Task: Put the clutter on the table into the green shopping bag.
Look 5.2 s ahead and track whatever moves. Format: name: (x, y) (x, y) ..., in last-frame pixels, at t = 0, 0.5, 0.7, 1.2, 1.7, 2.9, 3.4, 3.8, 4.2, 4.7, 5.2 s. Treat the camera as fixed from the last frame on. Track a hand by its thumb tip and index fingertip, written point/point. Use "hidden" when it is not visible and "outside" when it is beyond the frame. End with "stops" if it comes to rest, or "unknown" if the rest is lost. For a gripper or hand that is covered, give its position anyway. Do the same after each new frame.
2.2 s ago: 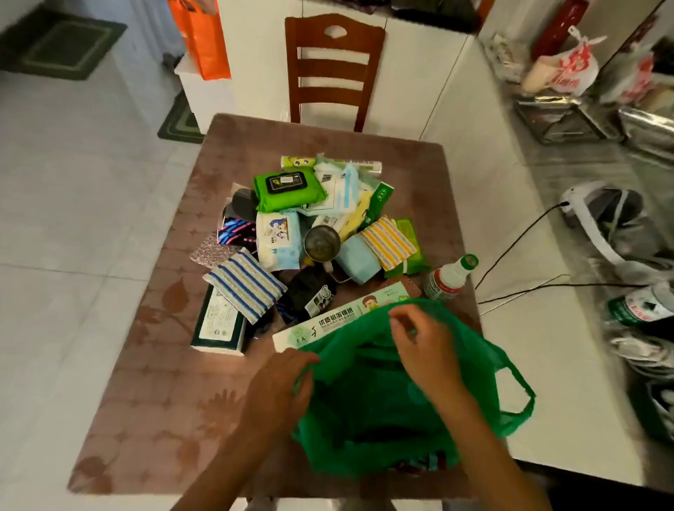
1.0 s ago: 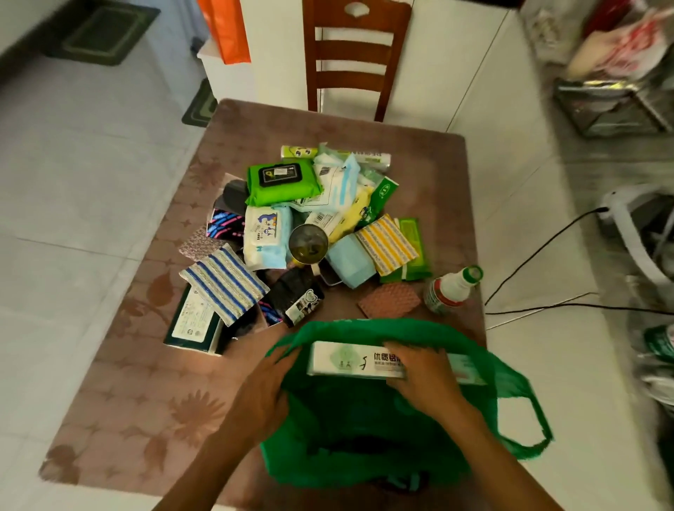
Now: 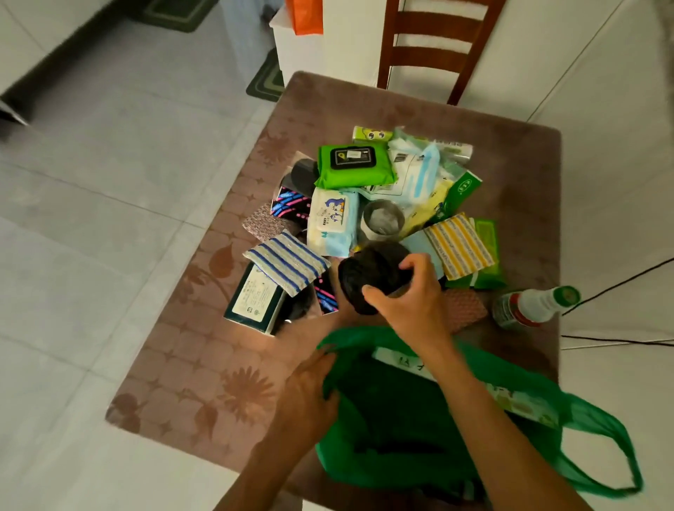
green shopping bag: (442, 416) (418, 412) (429, 410) (409, 395) (418, 408) (411, 402) (393, 412) (413, 394) (404, 395) (399, 411) (415, 395)
black roll of trash bags: (374, 276) (352, 380) (343, 417) (342, 357) stops
white bottle with green cap: (532, 307) (532, 307) (532, 307) (532, 307) (545, 315) (392, 369) stops
blue striped sponge cloth: (286, 262) (286, 262) (286, 262) (286, 262) (286, 262) (285, 261) (380, 309) (394, 409) (408, 419) stops
dark green and white tissue pack: (256, 296) (256, 296) (256, 296) (256, 296) (256, 296) (256, 296) (256, 296) (256, 296) (256, 296) (343, 287) (347, 419)
left hand: (329, 392)/(346, 355) (325, 382)/(324, 329) (325, 373)/(328, 310) (335, 365)/(343, 297) (324, 371)/(337, 306) (321, 378)/(331, 337) (318, 373)/(326, 320) (319, 373)/(328, 322) (316, 371)/(323, 354) (295, 362)/(310, 318) (312, 368)/(335, 318)
right hand: (369, 291)/(403, 272) (355, 424)/(365, 378) (346, 446)/(349, 396) (526, 323)/(571, 312) (550, 304)/(560, 298) (297, 301)/(302, 268) (388, 328)/(392, 311) (405, 392)/(424, 359) (265, 304)/(220, 284) (337, 356)/(362, 264) (332, 449)/(339, 392)

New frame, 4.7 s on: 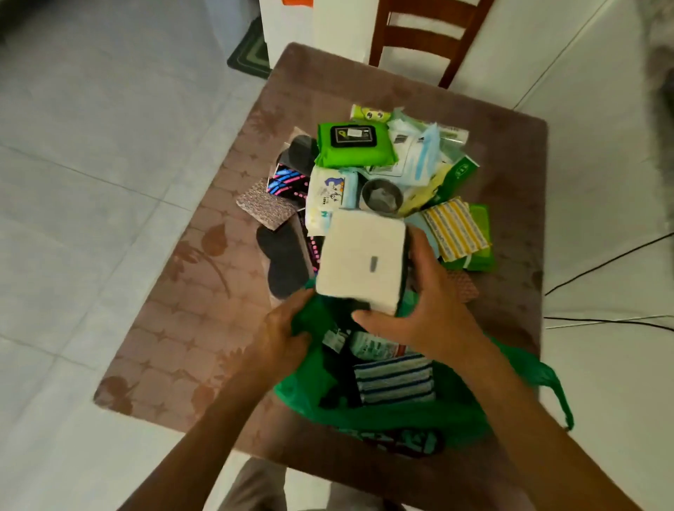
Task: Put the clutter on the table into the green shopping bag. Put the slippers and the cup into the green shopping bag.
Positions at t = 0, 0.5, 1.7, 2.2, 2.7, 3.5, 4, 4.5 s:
green shopping bag: (405, 385) (421, 369) (402, 386) (409, 389) (403, 398) (425, 402) (417, 375) (455, 385)
dark green and white tissue pack: (363, 261) (352, 393) (375, 404) stops
reddish-brown scouring pad: (462, 286) (462, 286) (453, 296) (485, 330) (441, 364) stops
packaged black insoles: (289, 256) (289, 256) (289, 256) (289, 256) (289, 256) (289, 256) (279, 262) (269, 269)
left hand: (302, 339)/(316, 295) (321, 344)/(343, 295) (328, 355)/(353, 313) (334, 356)/(350, 297) (333, 376)/(364, 330) (325, 358)/(331, 302) unknown
right hand: (358, 329)/(383, 239) (340, 422)/(345, 368) (459, 314)/(472, 297) (475, 352)/(485, 338) (528, 414)/(548, 410) (459, 345)/(451, 312) (436, 411)/(453, 383) (441, 358)/(440, 340)

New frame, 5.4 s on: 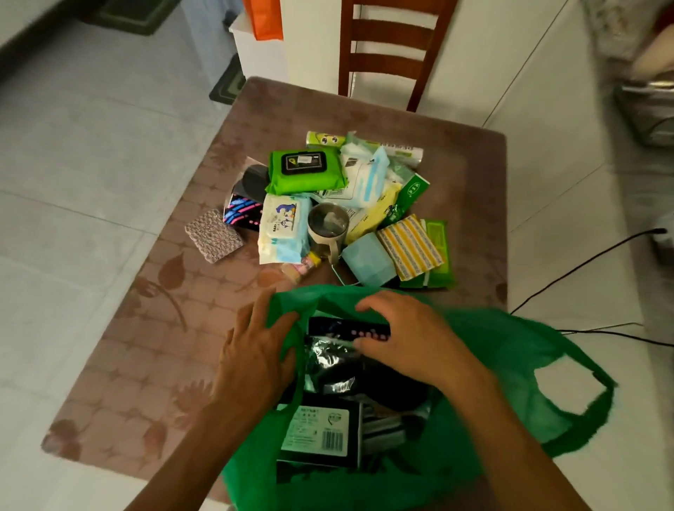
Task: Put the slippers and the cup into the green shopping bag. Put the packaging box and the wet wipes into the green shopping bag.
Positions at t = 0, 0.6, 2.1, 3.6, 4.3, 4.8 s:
green shopping bag: (395, 406) (373, 403) (377, 420) (394, 401) (390, 398) (381, 399)
packaged black insoles: (366, 363) (379, 353) stops
steel-lined beige mug: (329, 228) (359, 226) (447, 410) stops
light blue plastic cup: (369, 260) (369, 260) (374, 255) (346, 327) stops
yellow striped sponge cloth: (410, 248) (410, 248) (410, 248) (452, 240) (327, 392) (327, 392)
left hand: (288, 356)/(294, 318) (276, 337)/(298, 303) (268, 347)/(292, 307) (353, 317)/(365, 281) (355, 312)/(376, 276) (350, 322)/(368, 275)
right hand: (353, 338)/(352, 309) (364, 245)/(371, 241) (362, 279)/(395, 243) (467, 267)/(460, 254) (431, 255)/(444, 239) (451, 276)/(464, 266)

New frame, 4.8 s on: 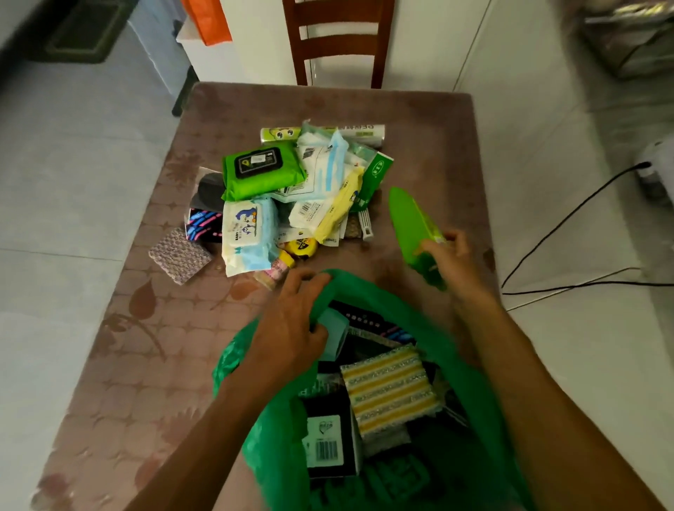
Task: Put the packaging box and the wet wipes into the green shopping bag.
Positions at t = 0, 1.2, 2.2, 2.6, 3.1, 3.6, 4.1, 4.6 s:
green shopping bag: (363, 400) (336, 447) (341, 431) (314, 385) (284, 368) (303, 337) (329, 364) (320, 366)
small green wipes pack: (417, 235) (370, 321) stops
light blue cartoon wipes pack: (250, 236) (250, 236) (250, 236) (250, 236) (250, 236) (247, 227) (400, 381) (428, 342)
left hand: (320, 323)/(330, 270) (241, 329)/(261, 334) (315, 404)/(311, 326) (207, 415)/(229, 345) (221, 225)/(210, 214) (264, 226)/(234, 193) (381, 422)/(405, 337) (442, 357)/(417, 288)
right hand: (421, 254)/(435, 242) (559, 302)/(540, 328) (397, 367)/(376, 306) (476, 337)/(460, 289) (267, 252)/(259, 226) (295, 295)/(292, 253) (393, 248)/(385, 250) (389, 256)/(387, 257)

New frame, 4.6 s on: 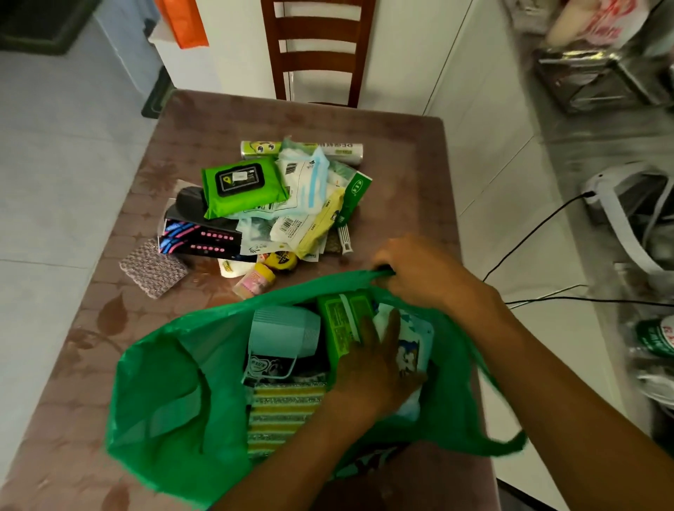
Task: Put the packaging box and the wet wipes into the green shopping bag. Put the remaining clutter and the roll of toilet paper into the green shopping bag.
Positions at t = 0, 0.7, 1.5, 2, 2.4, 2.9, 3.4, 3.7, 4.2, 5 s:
green shopping bag: (305, 385) (311, 383) (315, 358) (303, 347) (328, 377) (318, 433) (334, 371) (332, 362) (321, 371) (329, 378)
light blue cartoon wipes pack: (405, 356) (384, 383) (384, 383) (384, 383) (384, 383) hidden hidden hidden hidden hidden
flat white and blue pouch: (301, 180) (301, 180) (301, 180) (298, 189) (396, 202) (350, 341) (334, 369) (326, 381) stops
yellow and white wipes pack: (307, 225) (307, 225) (307, 225) (307, 225) (307, 225) (307, 225) (307, 225) (307, 225) (309, 233) (322, 355)
left hand: (419, 372)/(396, 306) (358, 463)/(356, 435) (247, 312)/(246, 274) (228, 312)/(244, 266) (222, 332)/(231, 250) (237, 325)/(253, 265) (222, 333)/(246, 252) (226, 330)/(259, 260) (215, 351)/(255, 284) (229, 359)/(255, 299)
right hand: (371, 277)/(369, 277) (374, 336)/(343, 309) (297, 220)/(301, 202) (320, 201)/(320, 212) (441, 214)/(419, 200) (391, 307)/(358, 303) (303, 410)/(293, 370) (290, 260)/(284, 256) (308, 253)/(327, 213) (235, 292)/(238, 273)

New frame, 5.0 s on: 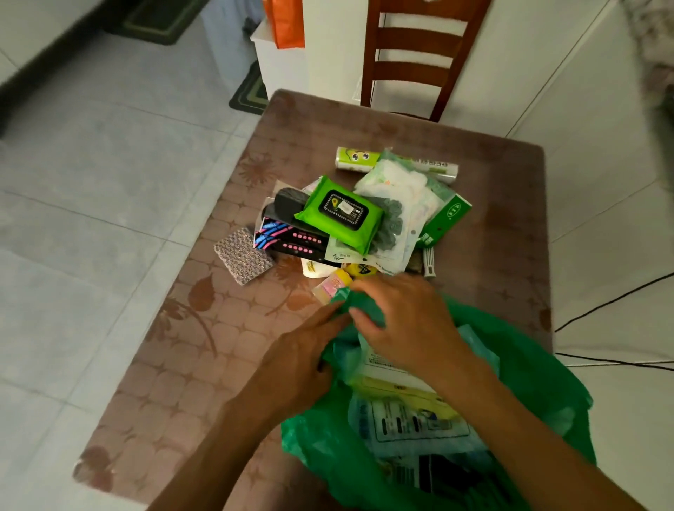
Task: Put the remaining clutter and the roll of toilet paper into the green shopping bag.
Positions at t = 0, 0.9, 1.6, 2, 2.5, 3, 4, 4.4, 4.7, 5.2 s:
green shopping bag: (437, 411) (431, 398) (417, 370) (414, 386) (432, 400) (422, 381) (430, 437) (439, 407) (427, 404) (429, 444)
small pink jar with yellow lid: (332, 286) (423, 328) (439, 307) (447, 298) stops
green wipes pack with black lid: (340, 215) (340, 215) (341, 214) (383, 196) (426, 333) (445, 314) stops
packaged green flower-shaped trivet: (383, 225) (383, 225) (383, 225) (383, 225) (383, 225) (374, 226) (483, 315) (398, 382) stops
left hand: (327, 365)/(361, 311) (347, 336)/(358, 293) (323, 335)/(350, 296) (334, 346)/(360, 286) (332, 350)/(363, 288) (341, 343)/(368, 295) (353, 336)/(382, 305) (333, 327)/(366, 291) (337, 403)/(357, 333) (302, 348)/(336, 343)
right hand: (345, 301)/(347, 282) (417, 356)/(413, 310) (356, 239)/(367, 239) (417, 200)/(415, 198) (468, 349)/(476, 375) (407, 237)/(403, 241) (547, 332)/(555, 320) (443, 412)/(434, 395) (511, 430)/(524, 384) outside

